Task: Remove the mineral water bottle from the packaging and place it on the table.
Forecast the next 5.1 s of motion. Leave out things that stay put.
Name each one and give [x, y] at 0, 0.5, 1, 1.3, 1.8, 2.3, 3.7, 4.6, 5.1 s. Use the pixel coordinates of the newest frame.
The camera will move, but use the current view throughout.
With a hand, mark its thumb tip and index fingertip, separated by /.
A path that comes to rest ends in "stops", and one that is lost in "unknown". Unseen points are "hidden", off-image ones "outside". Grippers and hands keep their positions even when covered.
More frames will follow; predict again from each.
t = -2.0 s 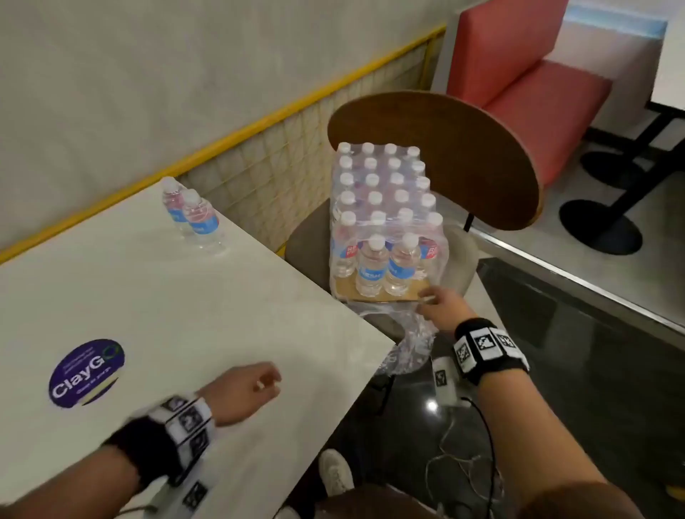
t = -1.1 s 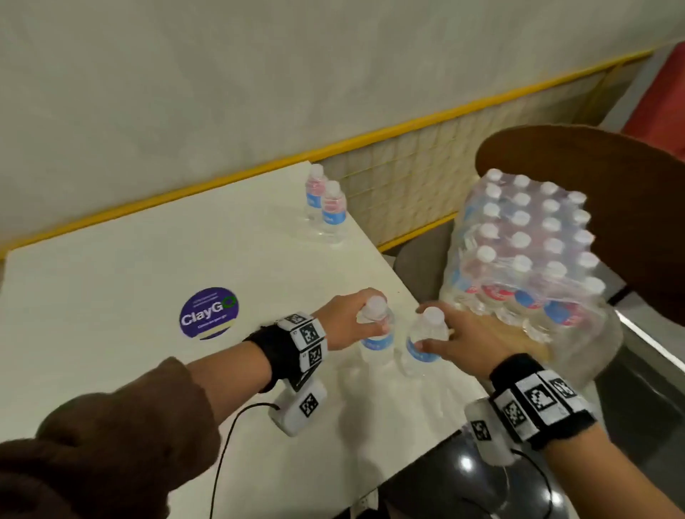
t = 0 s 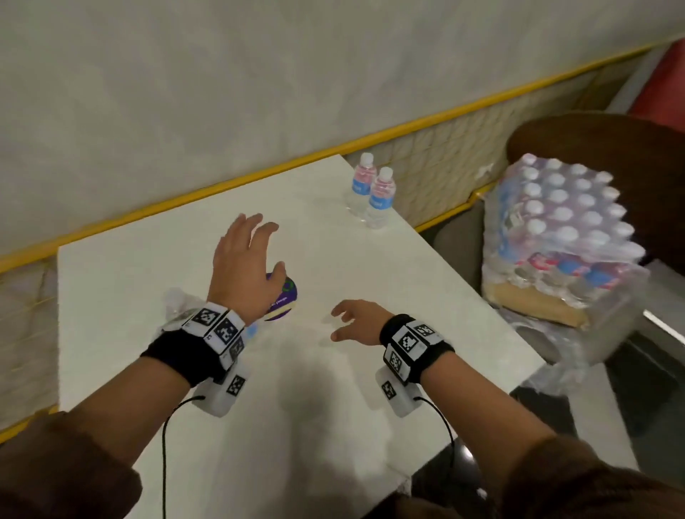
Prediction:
small water bottle: [557, 257] [557, 257] [557, 257] [555, 262] [515, 278] [380, 324] hidden hidden hidden
small water bottle: [524, 249] [524, 249] [524, 249] [524, 249] [524, 249] [518, 292] hidden hidden hidden
small water bottle: [586, 263] [586, 263] [586, 263] [586, 263] [586, 263] [586, 263] [586, 263] [525, 273] [503, 287]
left hand: [279, 264]/[273, 228] [550, 298]/[543, 285] [532, 248]/[514, 259] [553, 281]/[549, 266] [532, 290]/[523, 274] [403, 329]/[394, 311] [394, 291]/[401, 278] [554, 289]/[540, 255] [534, 295]/[525, 269]
right hand: [329, 336]/[332, 315] [559, 291]/[564, 275] [551, 253]/[549, 263] [555, 253]/[558, 268] [536, 260]/[532, 257] [505, 293]/[517, 274] [422, 341]/[420, 327] [541, 262]/[545, 255] [598, 271]/[591, 270]

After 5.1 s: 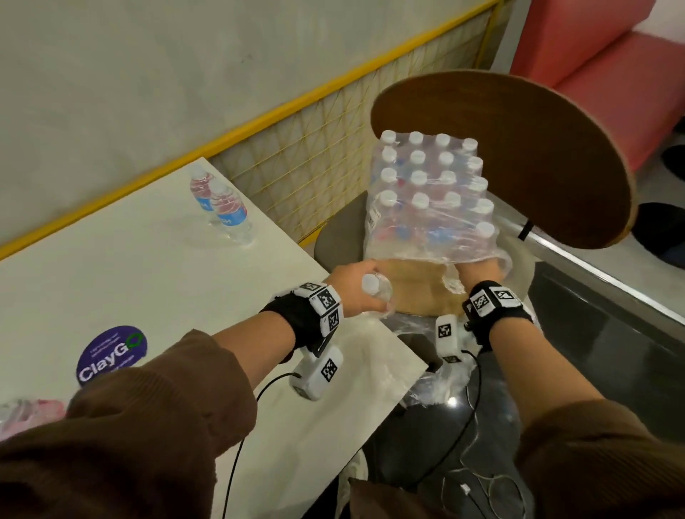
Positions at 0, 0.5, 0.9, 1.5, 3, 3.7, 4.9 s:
small water bottle: [375, 293] [189, 416] outside outside hidden hidden hidden
small water bottle: [475, 253] [300, 354] [60, 498] outside stops
small water bottle: [415, 218] hidden hidden hidden [398, 260] [356, 283] hidden
small water bottle: [384, 216] [384, 216] [384, 216] [384, 216] [384, 216] [401, 223] [73, 481]
left hand: [389, 307]/[384, 274] [187, 448]/[180, 402] outside outside [414, 287]/[384, 239] [376, 295]/[369, 266] [56, 430]/[79, 399]
right hand: [467, 257]/[464, 255] [293, 371]/[305, 340] outside/[85, 461] [56, 509]/[81, 438] [396, 253]/[399, 252] [413, 267]/[421, 253] outside/[39, 462]

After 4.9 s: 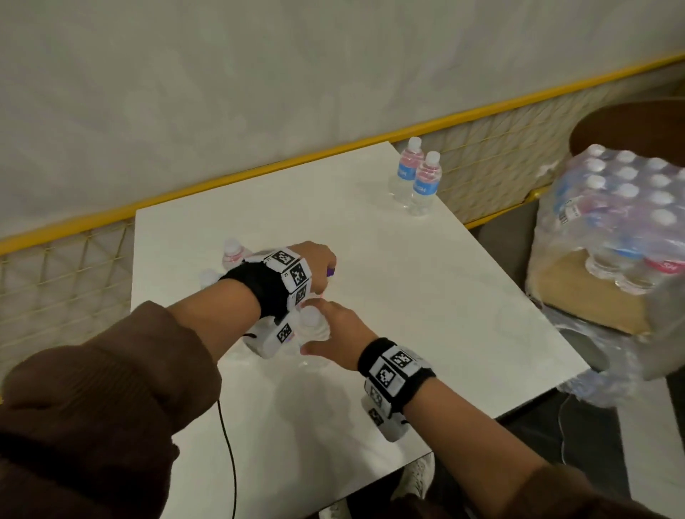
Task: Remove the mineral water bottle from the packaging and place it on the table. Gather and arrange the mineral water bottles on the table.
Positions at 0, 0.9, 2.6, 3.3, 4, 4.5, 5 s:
small water bottle: hidden hidden hidden [220, 328] [220, 328] [220, 328] [217, 309]
small water bottle: hidden [656, 232] [540, 289] [391, 289] [345, 297] [345, 297] [334, 284]
small water bottle: outside outside [673, 258] [450, 320] [389, 319] [371, 319] [344, 319]
left hand: [320, 287]/[327, 276] [579, 271]/[598, 222] [549, 318]/[542, 281] [409, 304]/[388, 276] [290, 292]/[288, 265] [265, 352]/[190, 332] [256, 324]/[198, 325]
right hand: [300, 351]/[302, 306] [630, 245]/[635, 258] [648, 278]/[667, 264] [440, 341]/[445, 310] [369, 358]/[394, 316] [334, 358]/[360, 321] [327, 357]/[359, 292]

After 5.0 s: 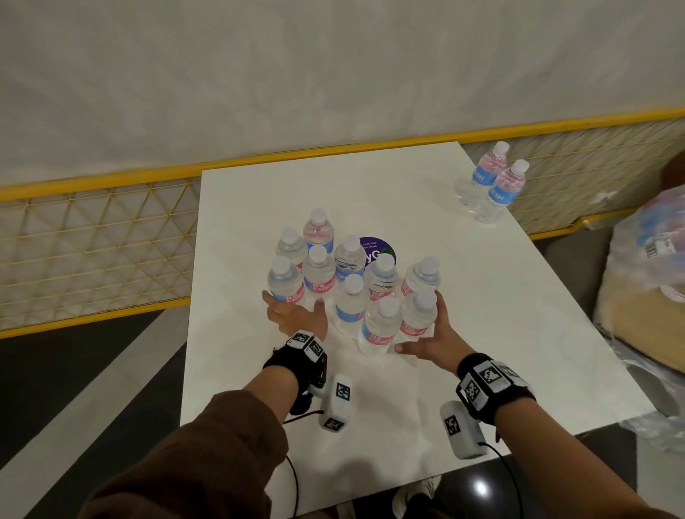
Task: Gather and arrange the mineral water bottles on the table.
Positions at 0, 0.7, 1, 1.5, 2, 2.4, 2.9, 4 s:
small water bottle: [318, 232] [323, 230] [322, 227] [321, 216] [321, 217] [318, 210] [325, 209] hidden
small water bottle: [350, 258] [347, 255] [342, 250] [338, 238] [339, 236] [337, 231] [340, 230] hidden
small water bottle: [291, 248] [290, 240] [291, 223] [291, 203] [290, 202] [291, 196] [294, 185] hidden
small water bottle: [319, 272] [315, 267] [308, 258] [292, 228] [289, 225] [291, 223] [294, 213] hidden
small water bottle: [286, 281] [275, 269] [267, 243] [262, 224] [261, 224] [258, 219] [265, 201] hidden
small water bottle: [351, 301] [334, 294] [326, 283] [307, 255] [299, 255] [271, 244] [269, 226] hidden
small water bottle: [381, 277] [372, 270] [361, 274] [336, 268] [329, 264] [313, 252] [313, 245] hidden
small water bottle: [381, 324] [368, 309] [351, 312] [318, 304] [312, 298] [287, 276] [281, 255] hidden
small water bottle: [422, 278] [404, 265] [391, 264] [369, 261] [361, 259] [345, 258] [342, 259] hidden
small water bottle: [417, 315] [404, 301] [385, 298] [356, 295] [347, 293] [322, 284] [313, 278] hidden
left hand: [321, 303]/[265, 294] [362, 332]/[291, 279] [334, 311]/[281, 257] [307, 289]/[274, 245] [337, 317]/[294, 260] [309, 300]/[260, 245] [300, 289]/[261, 231] [657, 309]/[667, 300]
right hand: [396, 349]/[430, 290] [390, 335]/[414, 273] [369, 328]/[400, 272] [331, 316]/[371, 264] [339, 326]/[369, 262] [312, 312]/[354, 259] [302, 301]/[351, 262] [662, 315]/[664, 308]

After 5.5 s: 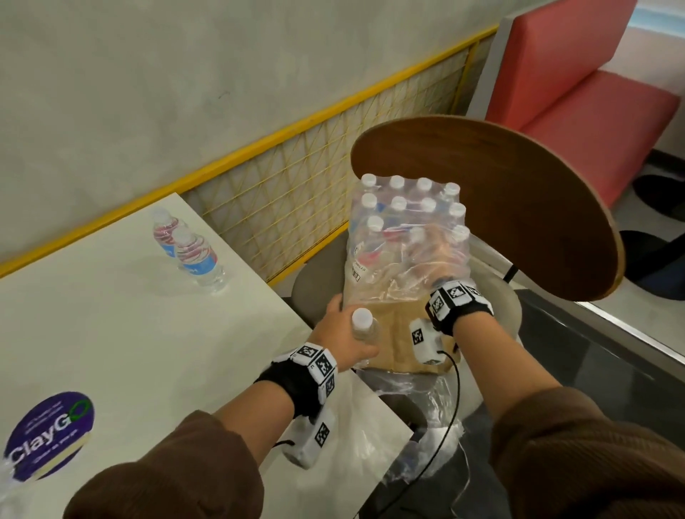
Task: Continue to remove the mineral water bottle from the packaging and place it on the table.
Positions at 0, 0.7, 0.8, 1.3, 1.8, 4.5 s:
small water bottle: [363, 333] [155, 463] outside outside outside hidden
small water bottle: [415, 253] [292, 440] [215, 498] outside outside hidden
small water bottle: [370, 242] [370, 242] [370, 242] hidden hidden [297, 359]
small water bottle: [456, 246] hidden hidden hidden hidden [417, 278]
left hand: [380, 351]/[370, 314] [212, 453]/[187, 416] [147, 510]/[123, 474] outside outside [314, 347]/[308, 335]
right hand: [420, 285]/[423, 264] [312, 413]/[307, 391] [249, 463]/[241, 443] outside outside [401, 313]/[407, 284]

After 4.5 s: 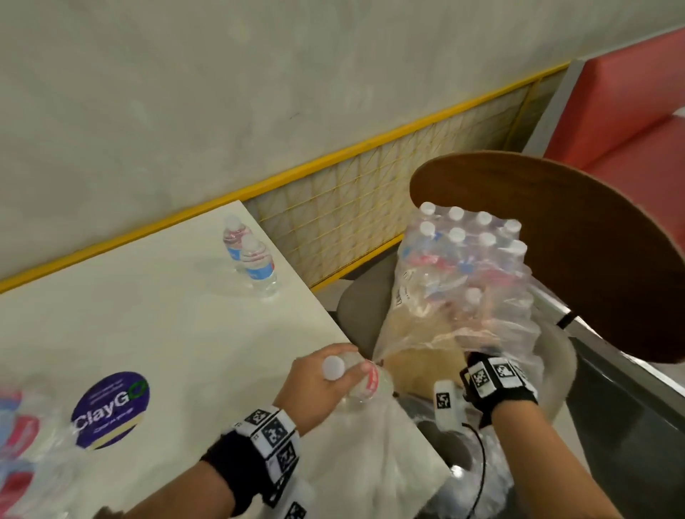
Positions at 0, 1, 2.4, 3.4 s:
small water bottle: [352, 377] outside outside outside
small water bottle: [469, 311] outside outside outside
left hand: [367, 368]/[361, 354] outside outside outside
right hand: [449, 345]/[456, 316] outside outside/[35, 482] [266, 504]/[261, 485]

